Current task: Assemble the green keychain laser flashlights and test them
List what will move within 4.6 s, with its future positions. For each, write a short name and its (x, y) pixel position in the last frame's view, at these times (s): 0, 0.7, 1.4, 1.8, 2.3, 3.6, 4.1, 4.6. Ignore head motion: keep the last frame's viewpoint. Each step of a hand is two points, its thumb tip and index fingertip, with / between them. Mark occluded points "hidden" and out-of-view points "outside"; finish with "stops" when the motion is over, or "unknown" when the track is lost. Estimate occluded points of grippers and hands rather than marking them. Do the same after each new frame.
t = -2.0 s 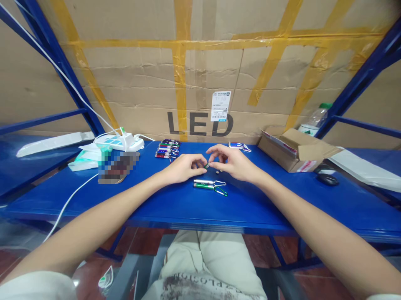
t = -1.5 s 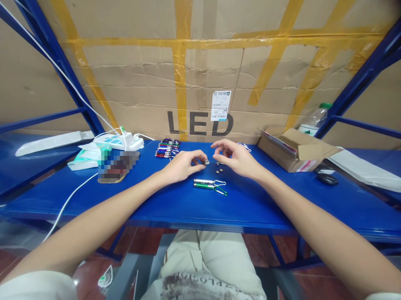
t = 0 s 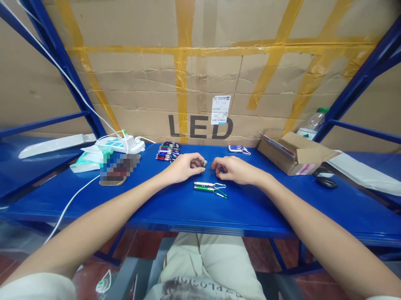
silver button battery: (217, 174) (212, 163) (210, 165) (210, 165) hidden hidden hidden hidden
silver button battery: hidden hidden hidden hidden hidden (222, 173) (217, 169) (210, 162)
right hand: (221, 175)/(213, 172) (215, 165)/(210, 157) (211, 166)/(207, 158) (211, 166)/(207, 159) (213, 165)/(208, 159) (224, 174)/(220, 173) (220, 171)/(214, 167) (213, 164)/(208, 155)

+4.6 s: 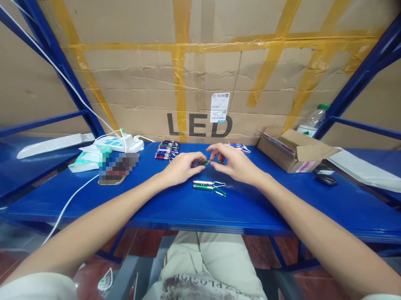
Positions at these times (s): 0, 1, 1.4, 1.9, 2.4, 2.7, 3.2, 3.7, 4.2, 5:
small green end cap: hidden hidden hidden (217, 165) (219, 164) (220, 164) (210, 159) (210, 161) (211, 160) (210, 163)
right hand: (212, 163)/(206, 153) (213, 161)/(207, 154) (214, 159)/(207, 152) (219, 151)/(212, 147) (220, 167)/(217, 169) (222, 167)/(219, 168) (212, 161)/(212, 159) (211, 161)/(209, 158) (212, 160)/(210, 157) (211, 165)/(210, 158)

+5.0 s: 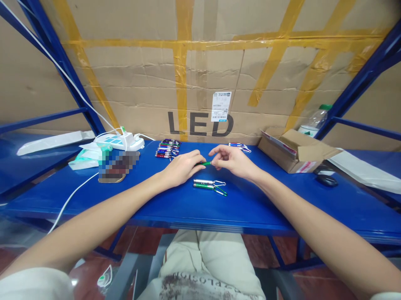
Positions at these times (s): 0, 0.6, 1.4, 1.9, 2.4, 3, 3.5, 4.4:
green carabiner clip: hidden hidden hidden hidden hidden hidden (221, 163) (216, 169)
right hand: (212, 164)/(210, 157) (209, 165)/(213, 156) (210, 160)/(213, 166) (209, 162)/(214, 167) (211, 160)/(212, 164) (212, 160)/(215, 166) (223, 165)/(224, 166) (217, 165)/(220, 167)

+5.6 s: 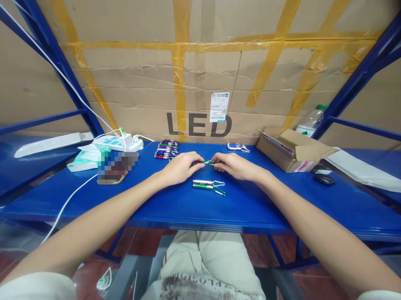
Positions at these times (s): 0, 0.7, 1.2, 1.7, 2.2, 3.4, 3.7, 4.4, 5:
green keychain laser flashlight: (205, 163) (205, 160) (205, 155) (204, 167) (204, 177) (202, 175) stops
green keychain laser flashlight: (202, 187) (202, 187) (202, 187) (202, 187) (202, 187) (205, 182) stops
green carabiner clip: (213, 162) (211, 158) (212, 155) (212, 167) (215, 177) hidden hidden hidden hidden
left hand: (204, 164)/(205, 163) (206, 163)/(208, 161) (205, 158)/(205, 156) (203, 168)/(203, 166) (206, 173)/(204, 175) (206, 184)/(207, 176) stops
right hand: (215, 165)/(213, 167) (213, 163)/(209, 160) (212, 161)/(210, 158) (214, 168)/(210, 168) (219, 175)/(214, 176) (214, 190)/(214, 175) (217, 186)/(215, 176) (214, 176)/(217, 177) (211, 174)/(218, 175)

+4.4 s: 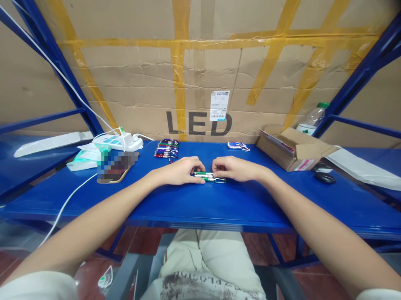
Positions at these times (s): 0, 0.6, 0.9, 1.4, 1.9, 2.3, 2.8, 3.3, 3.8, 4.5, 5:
green keychain laser flashlight: (207, 179) (207, 179) (205, 180) (205, 180) (205, 175) (210, 155) (212, 158) stops
left hand: (206, 182)/(205, 174) (207, 183)/(206, 173) (198, 156)/(196, 160) (195, 160)/(196, 162) (197, 159)/(196, 162) (195, 145)/(196, 149) (184, 129)/(195, 144) (179, 125)/(196, 138) (179, 125)/(197, 136) (181, 126)/(198, 138) (182, 127)/(199, 138)
right hand: (214, 175)/(217, 176) (211, 173)/(218, 174) (209, 172)/(213, 170) (206, 183)/(208, 181) (207, 177)/(209, 176) (211, 154)/(208, 156) (208, 160)/(209, 165) stops

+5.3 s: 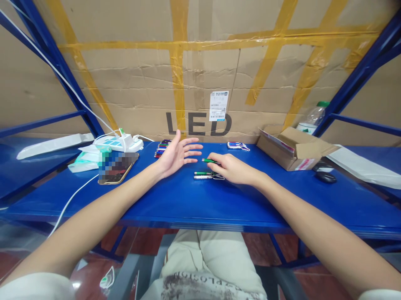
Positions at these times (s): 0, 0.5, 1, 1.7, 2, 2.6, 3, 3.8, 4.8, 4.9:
green keychain laser flashlight: (211, 161) (211, 162) (211, 162) (207, 178) (206, 186) stops
silver keychain laser flashlight: (202, 178) (202, 178) (202, 178) (202, 178) (202, 178) (202, 180) (205, 158) (209, 163) stops
left hand: (181, 128)/(200, 140) (177, 126)/(202, 142) (177, 126)/(202, 142) (187, 136)/(192, 140) (187, 138)/(191, 139) (179, 128)/(189, 136) (179, 127)/(189, 136) (185, 132)/(198, 145) stops
right hand: (207, 164)/(210, 169) (207, 165)/(209, 169) (208, 165)/(210, 170) (205, 184)/(207, 185) (205, 191)/(205, 186) (205, 180)/(207, 180) (207, 159)/(207, 159) (207, 165)/(209, 170) (207, 165)/(206, 169) (207, 164)/(205, 168)

